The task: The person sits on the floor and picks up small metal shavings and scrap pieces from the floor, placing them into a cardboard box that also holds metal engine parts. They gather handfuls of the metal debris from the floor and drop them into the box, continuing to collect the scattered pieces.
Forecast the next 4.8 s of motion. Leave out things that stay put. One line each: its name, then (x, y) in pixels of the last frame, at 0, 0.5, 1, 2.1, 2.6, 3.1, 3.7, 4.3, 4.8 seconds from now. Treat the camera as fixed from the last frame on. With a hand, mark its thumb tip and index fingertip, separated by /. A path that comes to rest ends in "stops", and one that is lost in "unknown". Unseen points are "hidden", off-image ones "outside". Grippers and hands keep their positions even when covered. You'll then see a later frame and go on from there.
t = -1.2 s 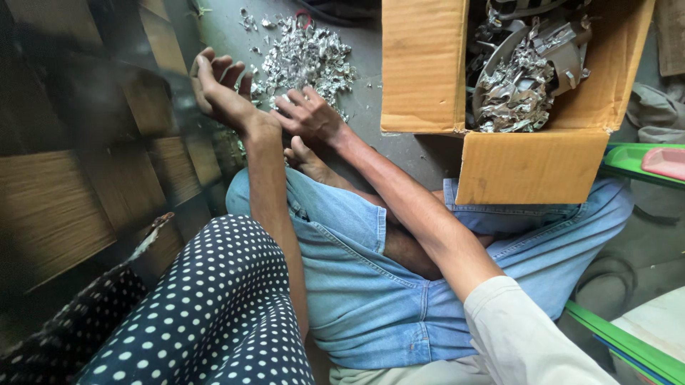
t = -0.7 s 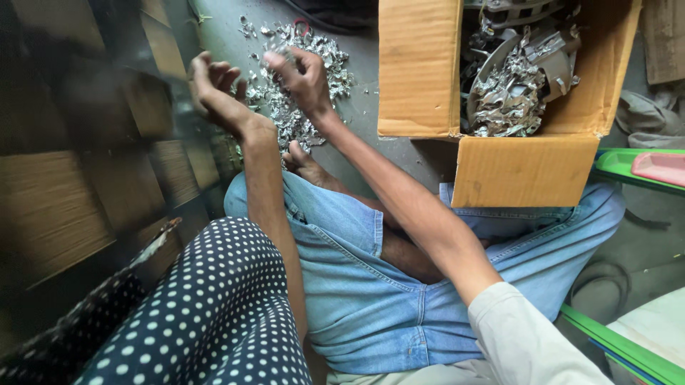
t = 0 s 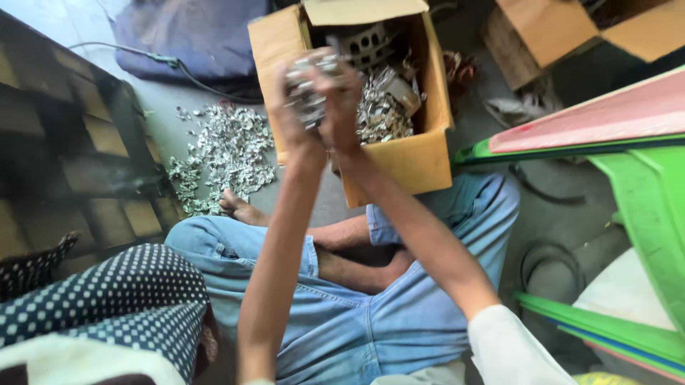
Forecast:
handful of silver metal shavings: (308, 92) (353, 82) (355, 98) (368, 97) (365, 89) (365, 90) (363, 91) (361, 92) (357, 89)
left hand: (276, 70)/(300, 62) (326, 59)/(354, 71) (325, 71)/(346, 74) (352, 76)/(357, 72) (347, 73)/(350, 67) (350, 78)/(343, 67) (344, 75)/(323, 58) (345, 76)/(333, 61) (339, 75)/(315, 62)
right hand: (315, 78)/(307, 62) (362, 70)/(353, 64) (374, 74)/(359, 71) (379, 58)/(365, 48) (371, 61)/(367, 45) (376, 57)/(361, 48) (373, 86)/(363, 41) (370, 74)/(366, 43) (367, 72)/(357, 43)

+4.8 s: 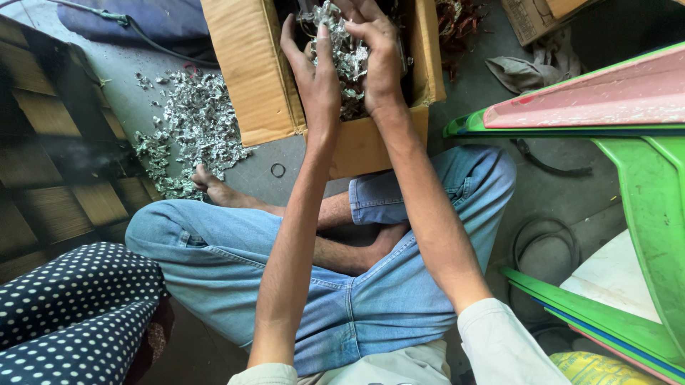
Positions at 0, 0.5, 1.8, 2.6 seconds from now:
left hand: (319, 32)/(292, 15) (314, 31)/(309, 13) (304, 24)/(323, 33) (317, 24)/(334, 24)
right hand: (349, 27)/outside (364, 33)/outside (456, 7)/(384, 17) (394, 24)/(389, 20)

